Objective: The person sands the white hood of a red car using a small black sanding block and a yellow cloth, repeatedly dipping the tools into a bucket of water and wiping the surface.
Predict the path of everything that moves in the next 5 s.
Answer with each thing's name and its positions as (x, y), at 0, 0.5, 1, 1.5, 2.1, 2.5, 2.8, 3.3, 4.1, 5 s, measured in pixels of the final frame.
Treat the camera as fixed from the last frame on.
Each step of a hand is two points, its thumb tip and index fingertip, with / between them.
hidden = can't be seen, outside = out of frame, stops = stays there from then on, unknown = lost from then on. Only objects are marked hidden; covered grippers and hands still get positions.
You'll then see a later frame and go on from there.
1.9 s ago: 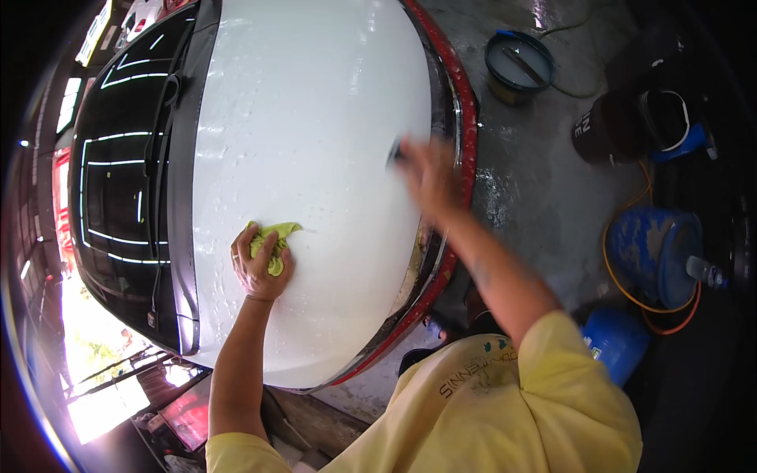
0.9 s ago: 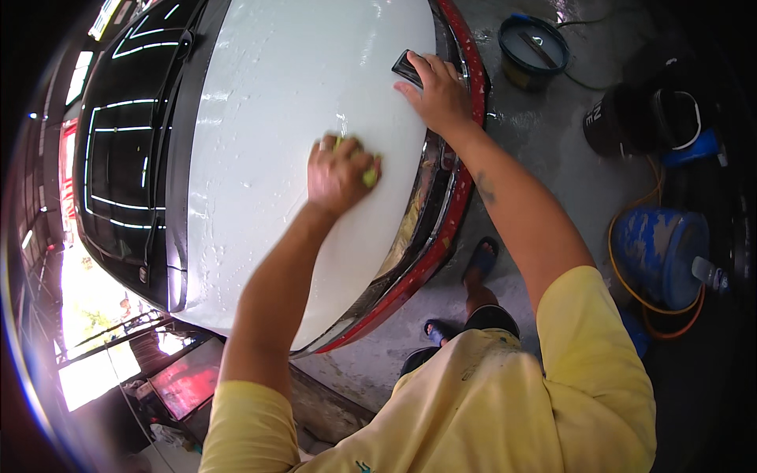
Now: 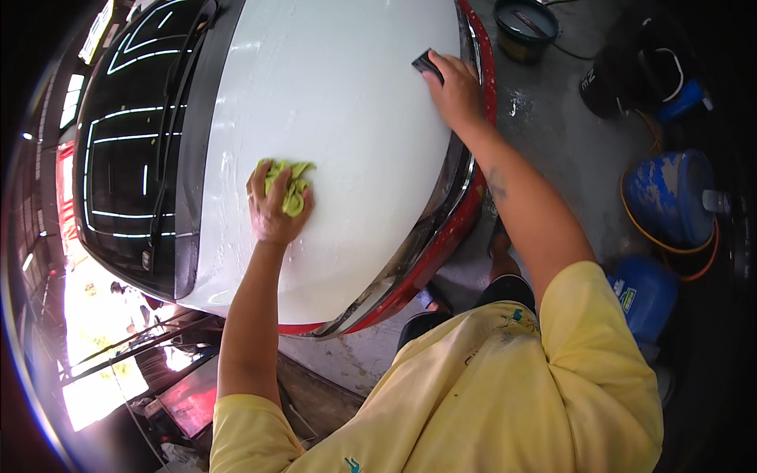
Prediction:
black sanding block: (428, 66) (404, 128) (421, 107) (408, 99) (397, 226) (401, 224) (449, 156) (459, 142) (442, 186) (405, 164)
yellow cloth: (289, 186) (295, 173) (310, 164) (308, 168) (298, 175) (298, 174) (302, 169) (303, 166) (293, 176) (297, 173)
left hand: (303, 191)/(288, 169) (313, 177)/(297, 157) (318, 176)/(302, 154) (321, 176)/(304, 155) (312, 182)/(295, 161) stops
right hand: (423, 75)/(428, 55) (403, 152)/(407, 132) (405, 127)/(410, 108) (404, 119)/(406, 100) (399, 225)/(408, 207) (398, 233)/(408, 217) (433, 174)/(445, 157) (445, 156)/(460, 141) (427, 191)/(450, 180) (412, 180)/(412, 161)

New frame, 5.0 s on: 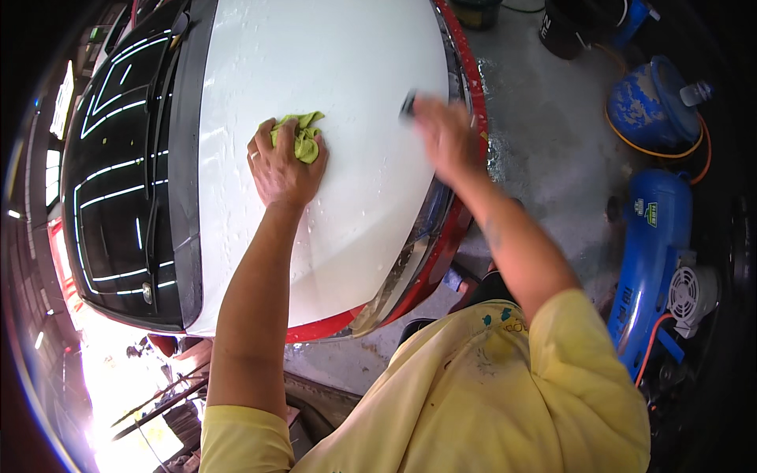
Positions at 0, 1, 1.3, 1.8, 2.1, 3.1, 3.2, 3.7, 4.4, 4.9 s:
black sanding block: (410, 106) (425, 41) (367, 119) (431, 95) (418, 201) (405, 75) (414, 111) (414, 98) (642, 115) (603, 16)
yellow cloth: (300, 136) (306, 129) (294, 140) (299, 138) (299, 139) (313, 32) (310, 33) (311, 15) (303, 27) (303, 27)
left hand: (316, 137)/(297, 120) (322, 137)/(302, 117) (315, 145)/(294, 125) (315, 142)/(296, 123) (314, 144)/(293, 126) (321, 48)/(310, 35) (322, 51)/(309, 37) (333, 33)/(302, 9) (438, 227)/(412, 194) (413, 196)/(366, 214)
right hand: (422, 121)/(417, 101) (416, 59)/(415, 43) (381, 130)/(369, 113) (429, 106)/(433, 87) (418, 209)/(422, 189) (415, 86)/(410, 67) (418, 110)/(406, 91) (424, 109)/(410, 94) (637, 114)/(641, 104) (601, 21)/(595, 9)

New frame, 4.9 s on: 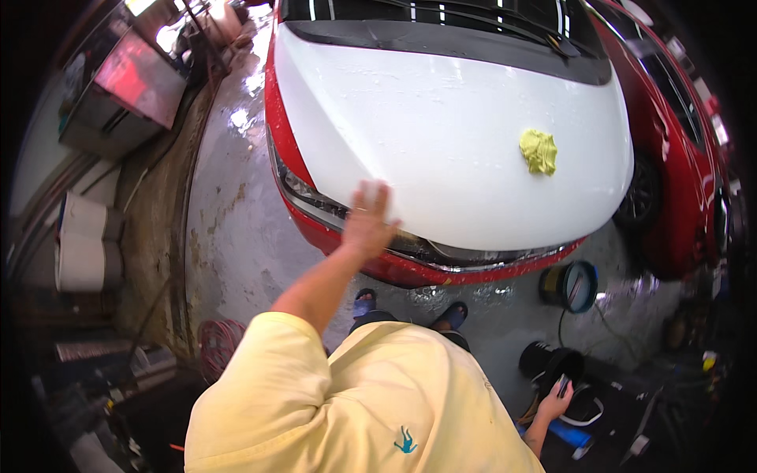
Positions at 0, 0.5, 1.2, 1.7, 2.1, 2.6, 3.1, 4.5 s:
black sanding block: (563, 385) (603, 324) (571, 326) (486, 223) (381, 147) (343, 185) (331, 169) (329, 113)
yellow cloth: (538, 151) (538, 151) (538, 151) (538, 151) (538, 151) (530, 148) (395, 142) (370, 77)
left hand: (399, 221)/(384, 185) (406, 211)/(369, 201) (335, 102)/(300, 96) (341, 98)/(306, 87) (350, 141)/(364, 132) (337, 172)/(326, 175) (343, 177)/(327, 168) (337, 122)/(322, 112)
right hand: (558, 383)/(568, 380) (598, 328)/(606, 321) (565, 321)/(570, 326) (483, 216)/(490, 208) (395, 129)/(366, 134) (534, 150)/(542, 140) (388, 151)/(395, 145) (367, 84)/(369, 77)

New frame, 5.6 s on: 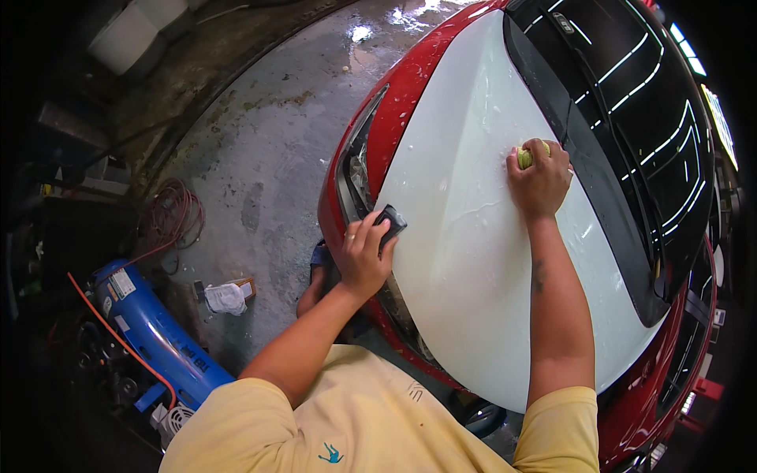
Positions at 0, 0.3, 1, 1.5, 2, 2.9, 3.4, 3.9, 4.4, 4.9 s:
black sanding block: (389, 225) (399, 184) (405, 155) (398, 256) (390, 230) (375, 228) (369, 221) (379, 245) (416, 324) (423, 292)
yellow cloth: (530, 155) (529, 154) (528, 152) (531, 153) (531, 153) (529, 153) (531, 155) (530, 195) (555, 326) (554, 325)
left hand: (395, 233)/(389, 217) (402, 197)/(398, 180) (407, 167)/(402, 149) (402, 267)/(393, 256) (393, 236)/(381, 223) (384, 234)/(370, 226) (375, 223)/(365, 217) (384, 244)/(373, 238) (427, 321)/(409, 319) (428, 300)/(423, 293)
right hand: (519, 151)/(528, 150) (517, 151)/(526, 149) (515, 150)/(524, 149) (519, 147)/(529, 145) (521, 147)/(530, 145) (520, 146)/(530, 146) (521, 150)/(531, 149) (517, 187)/(528, 179) (543, 310)/(555, 306) (542, 309)/(552, 304)

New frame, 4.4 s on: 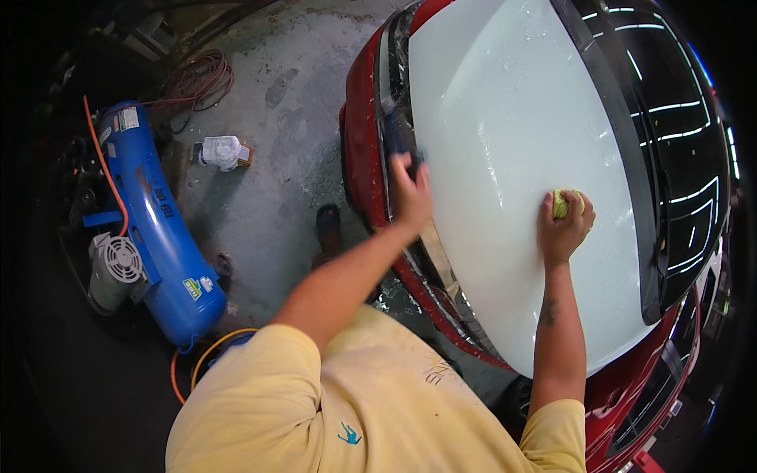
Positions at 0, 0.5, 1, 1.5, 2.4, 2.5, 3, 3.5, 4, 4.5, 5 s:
black sanding block: (413, 164) (430, 129) (422, 116) (429, 82) (438, 57) (444, 43) outside outside outside outside (443, 2)
yellow cloth: (564, 203) (564, 201) (560, 202) (551, 150) (504, 61) (516, 22) (538, 48) (537, 41) (533, 38) (533, 37) (548, 41)
left hand: (425, 165)/(407, 157) (432, 142)/(430, 129) (425, 127)/(420, 111) (425, 97)/(431, 76) (435, 71)/(439, 54) (442, 57)/(447, 40) outside outside outside (505, 7)/outside (435, 10)/outside
right hand: (551, 195)/(563, 193) (550, 192)/(561, 189) (547, 193)/(560, 191) (538, 139)/(548, 132) (494, 49)/(506, 52) (504, 10)/(516, 18) (529, 39)/(537, 33) (529, 34)/(537, 28) (526, 32)/(533, 26) (523, 29)/(533, 26) (528, 23)/(550, 26)

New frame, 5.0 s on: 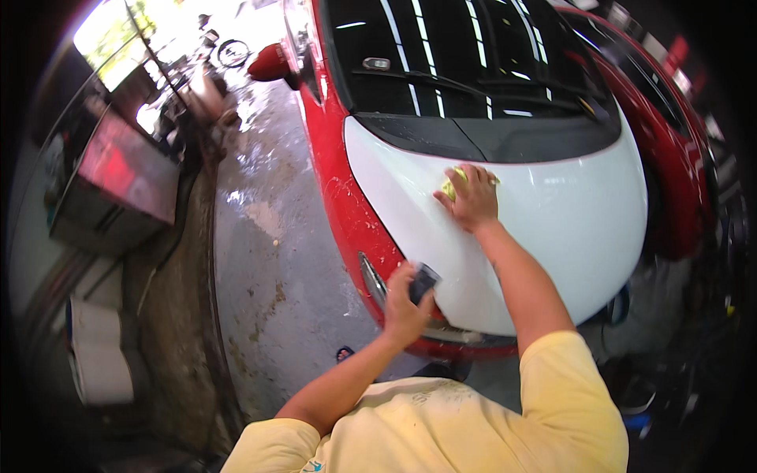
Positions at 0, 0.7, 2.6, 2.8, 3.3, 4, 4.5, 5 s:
black sanding block: (422, 283) (410, 278) (417, 228) (417, 234) (451, 266) (457, 317) (423, 282) (388, 231)
yellow cloth: (461, 182) (470, 195) (410, 138) (405, 139) (401, 137) (403, 136) (411, 143) (418, 148)
left hand: (427, 292)/(412, 265) (413, 259)/(405, 265) (419, 144)/(414, 134) (416, 144)/(410, 134) (412, 141)/(407, 132) (415, 140)/(410, 130) (419, 147)/(413, 137) (424, 155)/(421, 144)
right hand: (438, 193)/(448, 172) (406, 296)/(421, 283) (427, 247)/(422, 226) (433, 253)/(428, 232) (459, 279)/(464, 259) (449, 322)/(461, 302) (424, 289)/(426, 266) (391, 239)/(389, 218)

